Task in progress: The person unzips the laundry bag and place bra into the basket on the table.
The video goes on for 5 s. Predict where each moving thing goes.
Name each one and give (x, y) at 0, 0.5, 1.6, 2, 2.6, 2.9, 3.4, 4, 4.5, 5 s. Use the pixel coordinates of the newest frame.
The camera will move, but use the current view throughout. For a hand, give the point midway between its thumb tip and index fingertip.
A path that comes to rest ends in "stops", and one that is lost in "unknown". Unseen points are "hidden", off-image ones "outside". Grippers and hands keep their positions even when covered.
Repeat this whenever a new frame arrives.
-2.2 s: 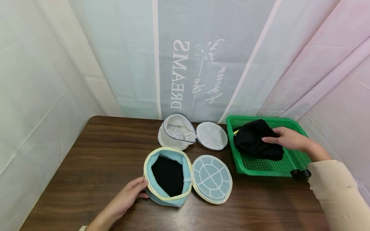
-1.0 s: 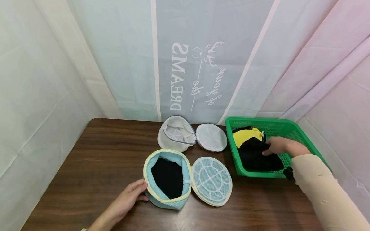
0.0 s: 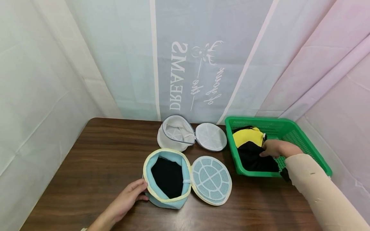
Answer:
right hand: (268, 158) (267, 158) (269, 151) (266, 148) (261, 143) (253, 143) (236, 151) (215, 163) (201, 169) (187, 170)

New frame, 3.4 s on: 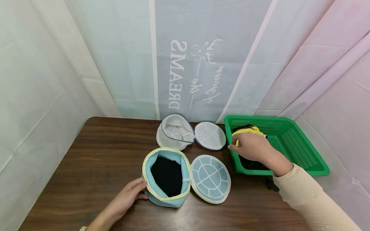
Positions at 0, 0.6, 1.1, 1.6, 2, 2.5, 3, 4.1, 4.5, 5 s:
right hand: (235, 150) (214, 162) (200, 168) (186, 169) (180, 168) (179, 172) (175, 171) (171, 174) (169, 174) (169, 176)

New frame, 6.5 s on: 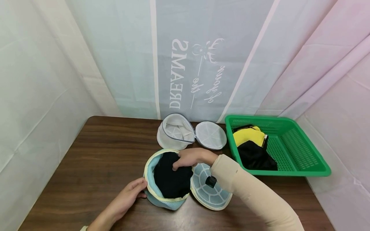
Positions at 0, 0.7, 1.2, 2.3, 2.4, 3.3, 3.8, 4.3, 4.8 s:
black bra: (172, 176) (179, 177) (185, 173) (215, 156) (222, 153) (262, 140) (285, 132) (288, 134) (285, 141)
right hand: (180, 168) (187, 167) (194, 162) (219, 149) (226, 146) unknown

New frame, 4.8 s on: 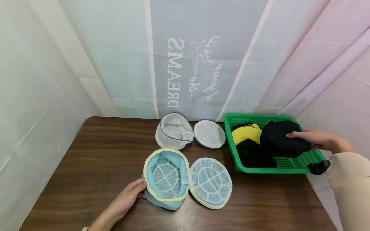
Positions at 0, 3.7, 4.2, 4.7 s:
black bra: (283, 139) (281, 157) stops

